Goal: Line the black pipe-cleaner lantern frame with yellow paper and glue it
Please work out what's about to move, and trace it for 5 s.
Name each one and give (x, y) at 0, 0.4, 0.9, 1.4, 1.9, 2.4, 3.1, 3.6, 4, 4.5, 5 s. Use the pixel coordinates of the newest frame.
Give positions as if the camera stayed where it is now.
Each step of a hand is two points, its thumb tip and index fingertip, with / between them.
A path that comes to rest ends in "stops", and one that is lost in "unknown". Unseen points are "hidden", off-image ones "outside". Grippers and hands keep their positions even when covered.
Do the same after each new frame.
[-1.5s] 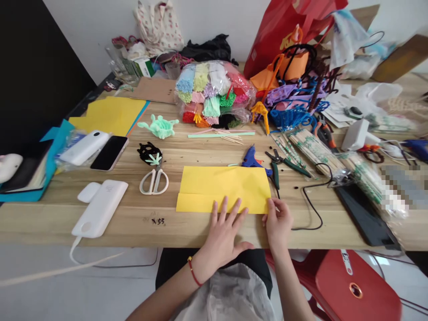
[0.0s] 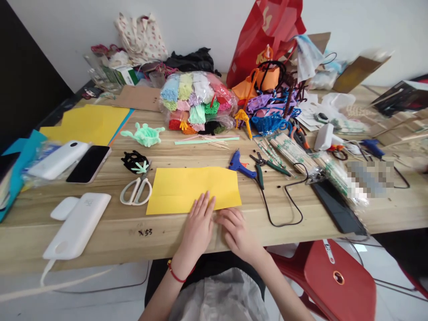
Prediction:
left hand: (207, 217)/(216, 197) (220, 227)/(224, 203) (178, 227)/(181, 205) (182, 241)/(187, 218) (160, 248)/(153, 220) (213, 224)/(215, 206) (178, 223)/(189, 212) (171, 226)/(181, 212) stops
right hand: (227, 232)/(213, 224) (225, 225)/(226, 202) (213, 227)/(223, 200) (212, 244)/(209, 215) (234, 234)/(239, 209) (226, 228)/(229, 210) (217, 223)/(209, 215) (188, 226)/(182, 216) (208, 223)/(200, 218) (231, 225)/(222, 218) (247, 224)/(236, 219)

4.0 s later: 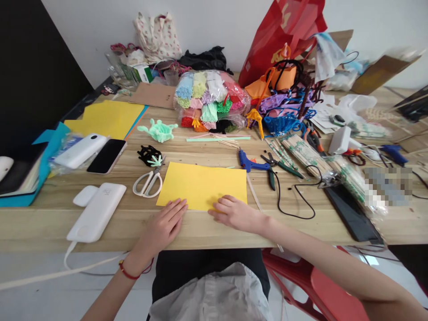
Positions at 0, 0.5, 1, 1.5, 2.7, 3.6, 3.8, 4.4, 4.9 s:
yellow paper sheet: (204, 186) (203, 187) (203, 187) (210, 198) (230, 191) (226, 187) (235, 184) (234, 186) (239, 186)
left hand: (180, 218)/(192, 206) (180, 218)/(191, 206) (180, 218)/(191, 206) (182, 223)/(192, 213) (208, 226)/(213, 239) (210, 224)/(214, 205) (213, 224)/(219, 207) (214, 224)/(216, 206) (221, 219)/(218, 231)
right hand: (216, 219)/(208, 214) (239, 223)/(230, 215) (255, 223)/(243, 217) (268, 219)/(254, 211) (248, 202)/(249, 188) (211, 237)/(221, 217) (221, 226)/(218, 224) (223, 226)/(221, 222) (224, 223)/(219, 230)

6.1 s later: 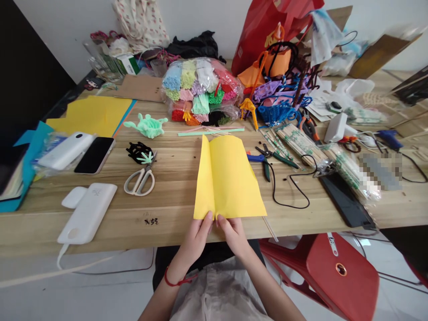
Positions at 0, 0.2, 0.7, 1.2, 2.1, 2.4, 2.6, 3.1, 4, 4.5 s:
yellow paper sheet: (231, 178) (232, 182) (228, 181) (224, 180) (224, 183) (223, 183) (223, 183) (224, 182) (227, 180) (228, 180)
left hand: (212, 212)/(209, 228) (209, 213)/(207, 229) (211, 241)/(227, 229) (205, 242)/(214, 226) (203, 249)/(216, 230) (203, 248)/(216, 230) (203, 247)/(215, 230) (207, 197)/(205, 182) (203, 196)/(204, 178) (203, 197)/(204, 178)
right hand: (217, 213)/(216, 231) (221, 215)/(219, 225) (244, 219)/(245, 201) (256, 209)/(248, 204) (254, 202)/(251, 201) (253, 202)/(251, 200) (253, 200)/(251, 199) (247, 210)/(250, 205) (246, 194)/(243, 182) (246, 192)/(243, 181)

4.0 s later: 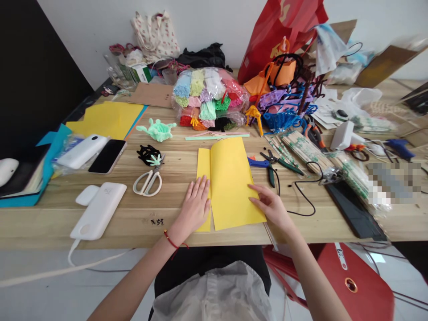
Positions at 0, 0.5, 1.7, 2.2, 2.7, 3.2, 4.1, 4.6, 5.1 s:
yellow paper sheet: (232, 184) (233, 184) (236, 198) (233, 203) (230, 208) (231, 207) (234, 205) (235, 204) (230, 204)
narrow yellow paper strip: (203, 174) (204, 173) (198, 212) (194, 218) (194, 217) (195, 217) (194, 217) (194, 217) (201, 201)
left hand: (208, 199)/(210, 181) (208, 200)/(210, 182) (208, 191)/(212, 174) (210, 184)/(213, 174) (211, 185)/(215, 170) (214, 187)/(215, 170) (220, 194)/(215, 170) (220, 193)/(216, 171) (207, 162)/(208, 159)
right hand: (251, 199)/(248, 187) (251, 196)/(248, 185) (246, 197)/(246, 182) (245, 195)/(243, 182) (244, 194)/(245, 178) (244, 193)/(245, 176) (245, 192)/(245, 176) (245, 191)/(245, 174) (251, 188)/(256, 169)

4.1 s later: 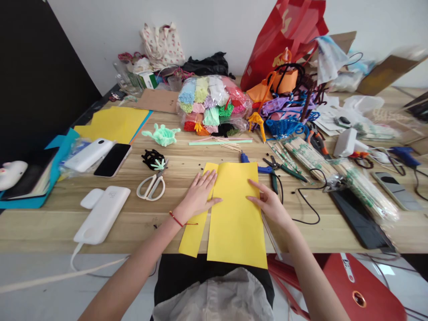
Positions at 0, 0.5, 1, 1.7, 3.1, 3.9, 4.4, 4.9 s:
yellow paper sheet: (237, 211) (237, 210) (233, 209) (225, 212) (229, 215) (223, 210) (223, 233) (220, 234)
narrow yellow paper strip: (197, 223) (196, 222) (204, 206) (194, 224) hidden hidden hidden hidden
left hand: (222, 200)/(218, 176) (222, 198)/(219, 176) (210, 168)/(211, 164) (214, 162)/(214, 159) (214, 175)/(214, 172) (206, 178)/(205, 174) (226, 182)/(217, 168) (218, 175)/(221, 173)
right hand: (248, 198)/(247, 181) (248, 197)/(248, 179) (254, 194)/(258, 175) (251, 164)/(250, 152) (216, 166)/(214, 167) (238, 146)/(236, 144) (238, 181)/(235, 182) (237, 177)/(237, 178)

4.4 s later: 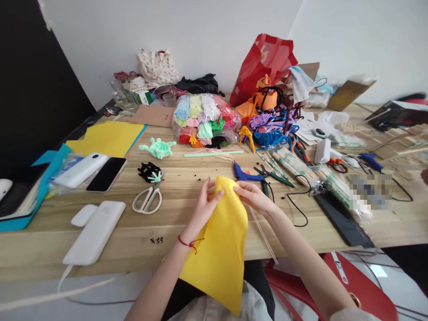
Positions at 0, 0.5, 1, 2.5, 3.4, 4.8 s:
yellow paper sheet: (221, 241) (219, 242) (218, 242) (229, 235) (232, 233) (225, 224)
narrow yellow paper strip: hidden hidden (188, 243) (201, 222) (202, 216) hidden
left hand: (222, 191)/(213, 178) (215, 185)/(217, 182) (218, 175)/(222, 181) (215, 196)/(214, 187) (204, 186)/(202, 174) (211, 196)/(207, 181)
right hand: (233, 189)/(231, 190) (232, 185)/(233, 187) (231, 187)/(232, 188) (247, 194)/(245, 193) (248, 195)/(246, 187) (241, 191)/(237, 190)

